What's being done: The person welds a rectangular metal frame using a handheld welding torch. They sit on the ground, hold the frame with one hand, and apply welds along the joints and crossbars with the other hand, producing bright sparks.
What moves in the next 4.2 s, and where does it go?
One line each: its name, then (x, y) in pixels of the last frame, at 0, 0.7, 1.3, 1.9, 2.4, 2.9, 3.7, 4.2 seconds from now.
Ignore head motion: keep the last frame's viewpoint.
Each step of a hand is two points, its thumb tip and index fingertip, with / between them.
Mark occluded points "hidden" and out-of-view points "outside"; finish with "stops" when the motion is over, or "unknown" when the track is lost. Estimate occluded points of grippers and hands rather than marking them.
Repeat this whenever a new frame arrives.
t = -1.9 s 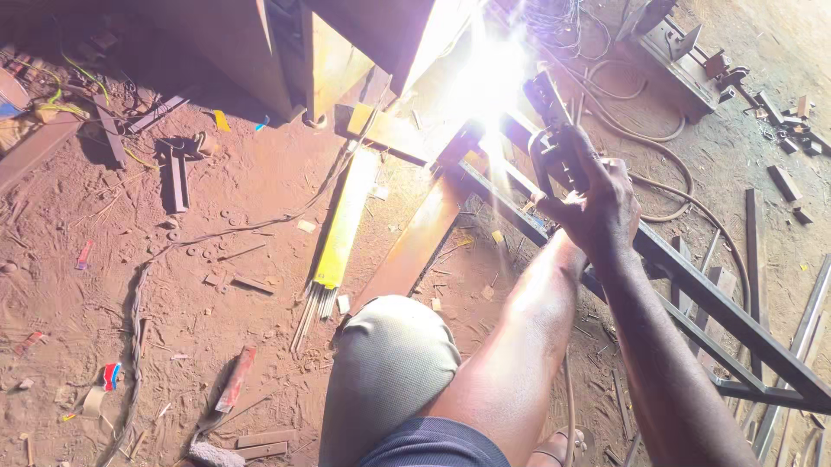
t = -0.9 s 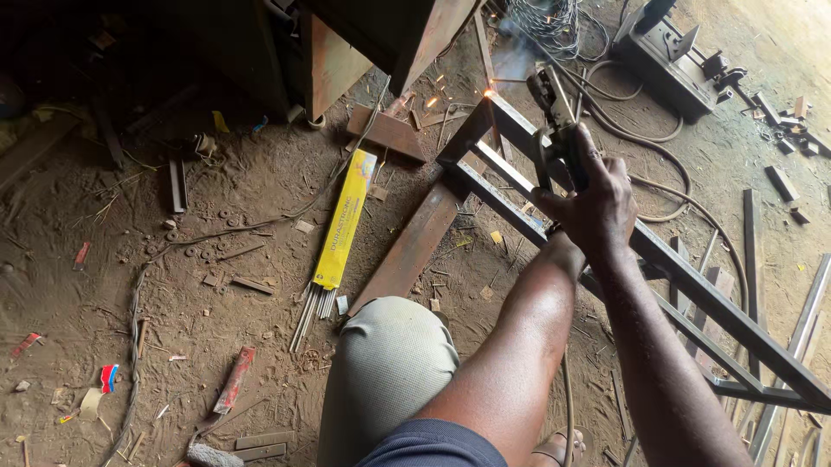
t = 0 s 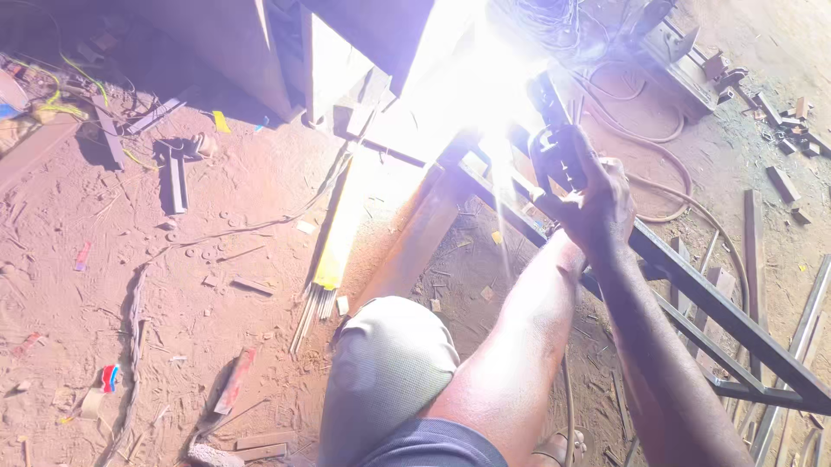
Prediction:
welding electrode holder with cable: (558, 130) (561, 138) (702, 201) (505, 270) (481, 232) (475, 228) stops
right hand: (536, 200)/(578, 126) (539, 209)/(579, 137) (640, 234)/(714, 210) (486, 303)/(482, 307) (453, 229)/(457, 234) (448, 232)/(453, 237) (457, 232)/(462, 235) (467, 228)/(473, 231)

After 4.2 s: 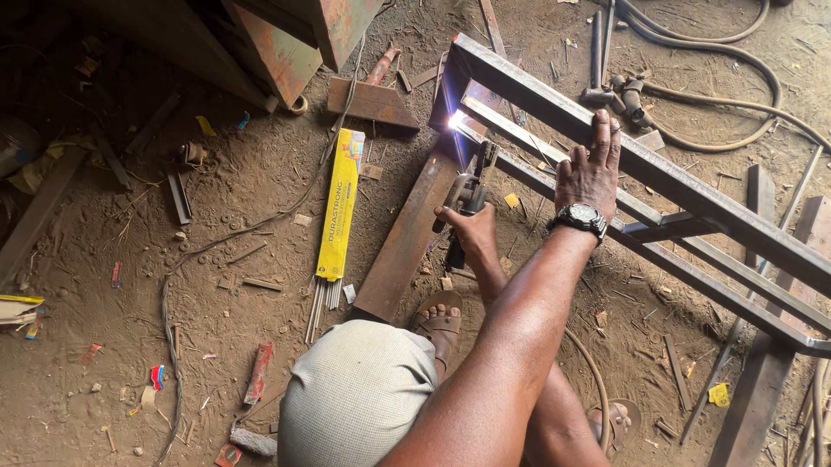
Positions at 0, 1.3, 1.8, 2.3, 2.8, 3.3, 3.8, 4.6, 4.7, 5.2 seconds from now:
rectangular steel tube frame: (665, 227) (664, 228) (662, 229) (677, 232) (690, 250) (638, 238) (600, 275) (579, 298) (579, 295) (598, 281)
welding electrode holder with cable: (467, 195) (479, 189) (482, 192) (712, 358) outside outside outside outside stops
left hand: (599, 180)/(618, 106) (595, 173)/(614, 103) (604, 165)/(614, 95) (595, 165)/(619, 95) (597, 158)/(616, 107) (541, 213)/(555, 189) (490, 258)/(499, 250) (466, 297)/(483, 283) (461, 303)/(480, 283) (482, 278)/(482, 272)
right hand: (449, 201)/(460, 202) (453, 210)/(466, 209) (460, 202)/(463, 207) (541, 318)/(551, 296) outside outside outside (693, 303)/(697, 281) (690, 296)/(690, 282) (749, 278)/(738, 281)

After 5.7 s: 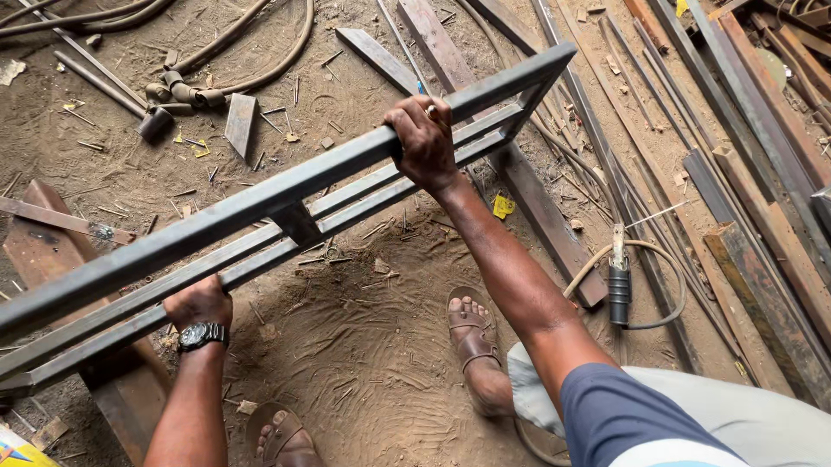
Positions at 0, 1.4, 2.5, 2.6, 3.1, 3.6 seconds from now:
rectangular steel tube frame: (296, 223) (307, 236) (304, 253) (303, 249) stops
welding electrode holder with cable: (618, 278) (632, 274) (792, 129) (794, 128) (744, 115) (737, 114)
left hand: (214, 270)/(217, 279) (201, 264)/(155, 263) (206, 280)/(157, 273) stops
right hand: (386, 128)/(387, 122) (622, 302)/(630, 289) (747, 99)/(765, 66) (709, 120)/(752, 72) (668, 147)/(740, 71) (657, 149)/(734, 70)

